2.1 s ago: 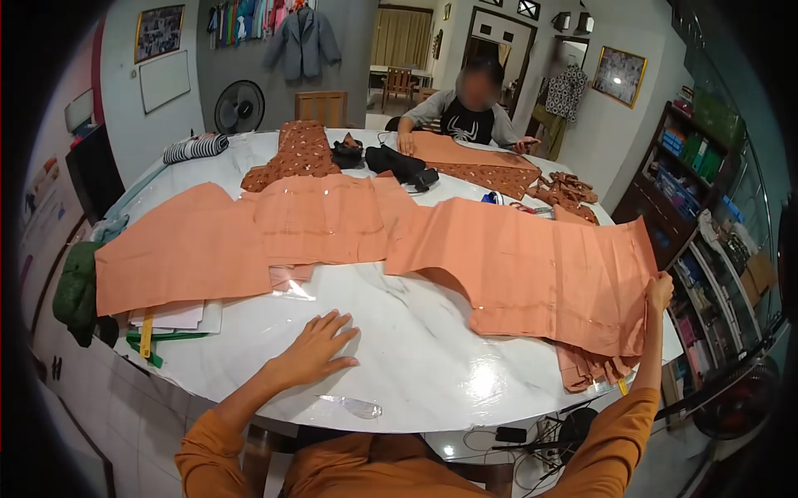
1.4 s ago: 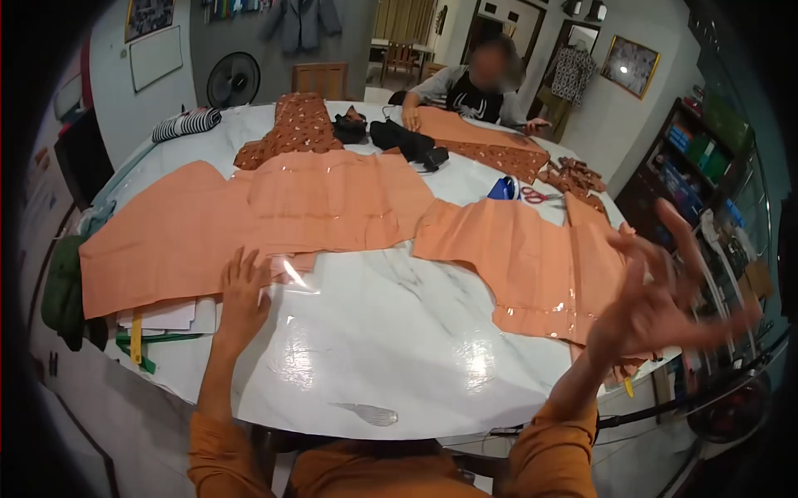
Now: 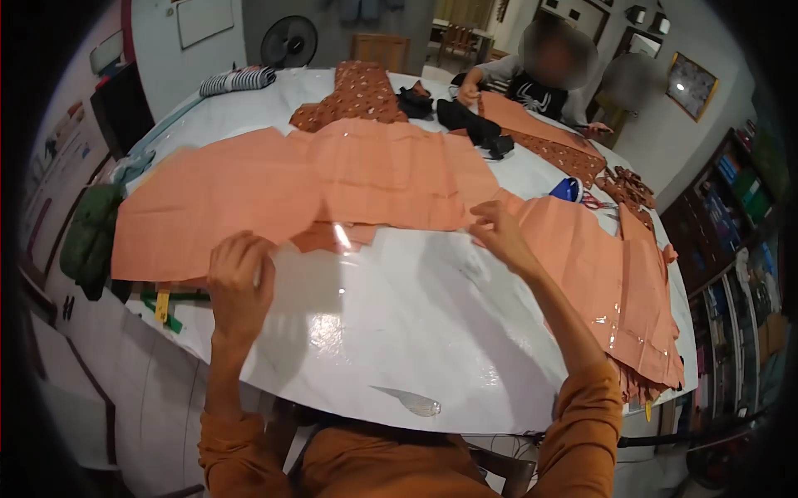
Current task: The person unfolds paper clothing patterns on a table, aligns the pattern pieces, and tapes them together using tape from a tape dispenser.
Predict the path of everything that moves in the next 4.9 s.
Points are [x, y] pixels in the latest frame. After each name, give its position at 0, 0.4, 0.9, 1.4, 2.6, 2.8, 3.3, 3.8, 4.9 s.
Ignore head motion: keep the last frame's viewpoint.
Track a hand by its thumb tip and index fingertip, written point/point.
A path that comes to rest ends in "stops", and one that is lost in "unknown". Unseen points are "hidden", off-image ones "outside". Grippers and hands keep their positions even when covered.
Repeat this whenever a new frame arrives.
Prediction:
taped orange bodice pattern with white edge: [393, 177] [356, 160] [320, 173] [503, 92] [522, 321] [527, 325] [508, 330] [481, 322] [489, 328]
large plain orange paper pattern: [212, 202] [276, 311] [315, 351] [376, 332] [324, 287] [315, 295] [330, 275] stops
left hand: [263, 256]/[266, 248] [401, 444]/[403, 433] [400, 397]/[393, 341] [465, 346]/[471, 300] [380, 313]/[384, 300] [385, 323]/[386, 298] [385, 338]/[370, 313] [373, 329]/[373, 305] [387, 381]/[363, 325]
right hand: [471, 228]/[471, 207] [449, 203]/[464, 190] [456, 131]/[448, 123] [673, 95]/[667, 79] [655, 345]/[665, 328] [657, 344]/[669, 326] [500, 372]/[504, 334] [471, 383]/[478, 339] [533, 382]/[542, 354]

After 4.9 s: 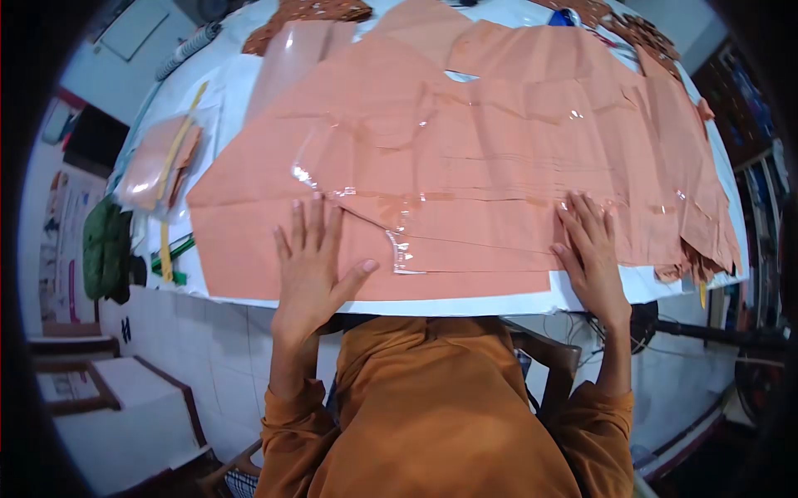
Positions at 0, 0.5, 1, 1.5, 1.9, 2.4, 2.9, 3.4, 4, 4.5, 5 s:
taped orange bodice pattern with white edge: [480, 174] [483, 181] [474, 183] [475, 185] [476, 185] [476, 185] [473, 182] [467, 188] [470, 183] [474, 182] [477, 179]
left hand: [371, 263]/[330, 205] [367, 254]/[326, 202] [386, 271]/[356, 208] [380, 279]/[362, 222] [367, 281]/[342, 225] [361, 284]/[328, 227] [350, 281]/[317, 228] [345, 283]/[316, 229] [369, 272]/[333, 214] [382, 271]/[351, 214] [364, 260]/[333, 210]
right hand: [558, 245]/[564, 206] [574, 252]/[581, 214] [556, 263]/[567, 217] [559, 267]/[564, 231] [558, 271]/[564, 236] [510, 266]/[516, 224] [514, 266]/[517, 224] [511, 264]/[518, 224] [459, 267]/[455, 206] [448, 275]/[454, 209] [451, 274]/[450, 211]

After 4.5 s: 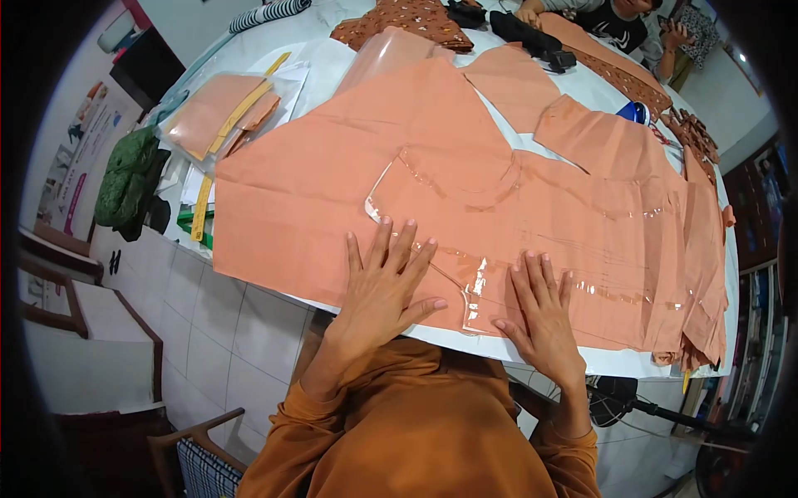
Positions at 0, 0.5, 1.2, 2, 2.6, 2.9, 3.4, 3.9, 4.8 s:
blue tape dispenser: [633, 112] [633, 112] [633, 112] [632, 117] [670, 63] [680, 56] [552, 127] [541, 141] [542, 138]
left hand: [442, 304]/[428, 242] [430, 289]/[413, 233] [472, 317]/[484, 264] [474, 319]/[481, 258] [476, 322]/[482, 259] [478, 319]/[479, 262] stops
right hand: [497, 321]/[518, 266] [499, 321]/[514, 267] [497, 322]/[518, 269] [627, 117]/[650, 105] [669, 50]/[691, 49] unknown

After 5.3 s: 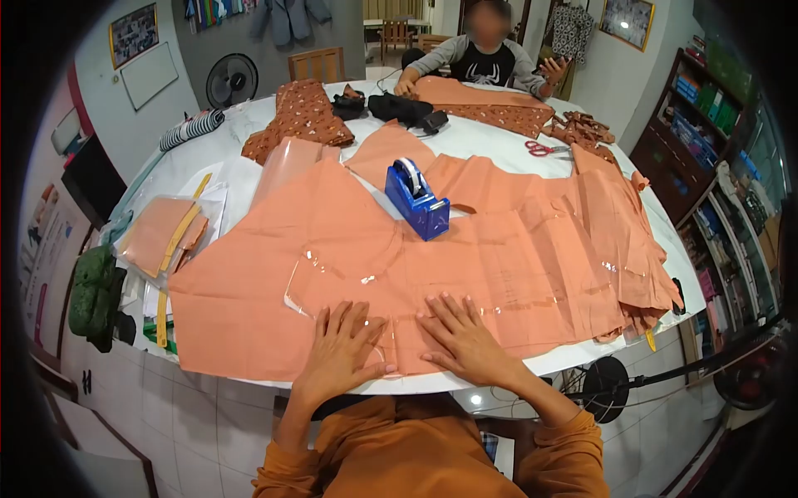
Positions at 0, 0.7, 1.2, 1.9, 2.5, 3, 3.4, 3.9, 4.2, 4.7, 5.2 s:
taped orange bodice pattern with white edge: [455, 280] [455, 280] [455, 280] [455, 280] [455, 280] [430, 302] [430, 299] [426, 302] stops
left hand: [391, 368]/[379, 322] [390, 365]/[382, 314] [382, 365]/[376, 316] [358, 361]/[328, 312] [331, 355]/[299, 310] [326, 355]/[299, 311] [365, 360]/[340, 310] [369, 357]/[342, 306] [378, 360]/[356, 306] stops
right hand: [425, 357]/[424, 315] [480, 335]/[488, 295] [480, 344]/[487, 307] [538, 339]/[605, 308] [433, 251]/[441, 222] [451, 354]/[455, 320] [446, 360]/[450, 321] [450, 357]/[449, 330] [438, 372]/[431, 357] [438, 377]/[431, 364] [459, 372]/[453, 354]

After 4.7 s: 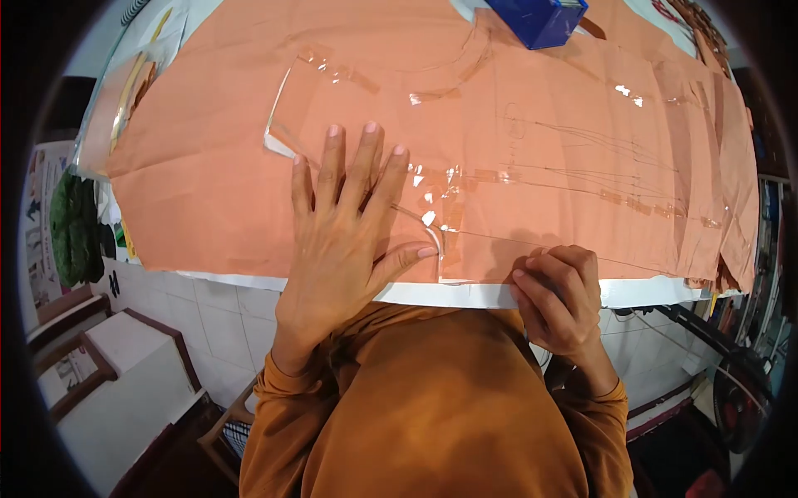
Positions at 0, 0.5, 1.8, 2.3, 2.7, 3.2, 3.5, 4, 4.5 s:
left hand: [431, 249]/[398, 148] [433, 242]/[389, 148] [426, 243]/[391, 153] [426, 245]/[396, 152] [423, 250]/[429, 199] [448, 269]/[460, 258] [452, 269]/[463, 262] [447, 271]/[462, 254] [397, 261]/[387, 200]
right hand: [520, 286]/[520, 273] [551, 286]/[557, 266] [477, 322]/[488, 278] [472, 322]/[487, 277] [468, 320]/[486, 277] [510, 321]/[532, 286] [537, 484]/[558, 490] [567, 287]/[594, 198] unknown

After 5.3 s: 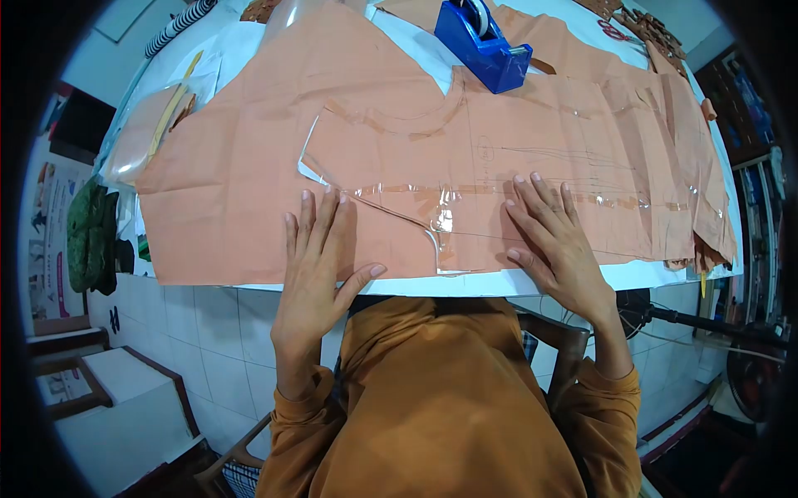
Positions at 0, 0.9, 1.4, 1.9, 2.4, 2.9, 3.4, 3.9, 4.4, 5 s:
right hand: [513, 252]/[512, 201] [518, 274]/[510, 260] [519, 273]/[509, 259] [513, 279]/[502, 263] [484, 287]/[473, 268] [512, 274]/[499, 257] [505, 282]/[487, 263] [504, 285]/[487, 265] [503, 293]/[482, 264] [500, 42]/[507, 50]

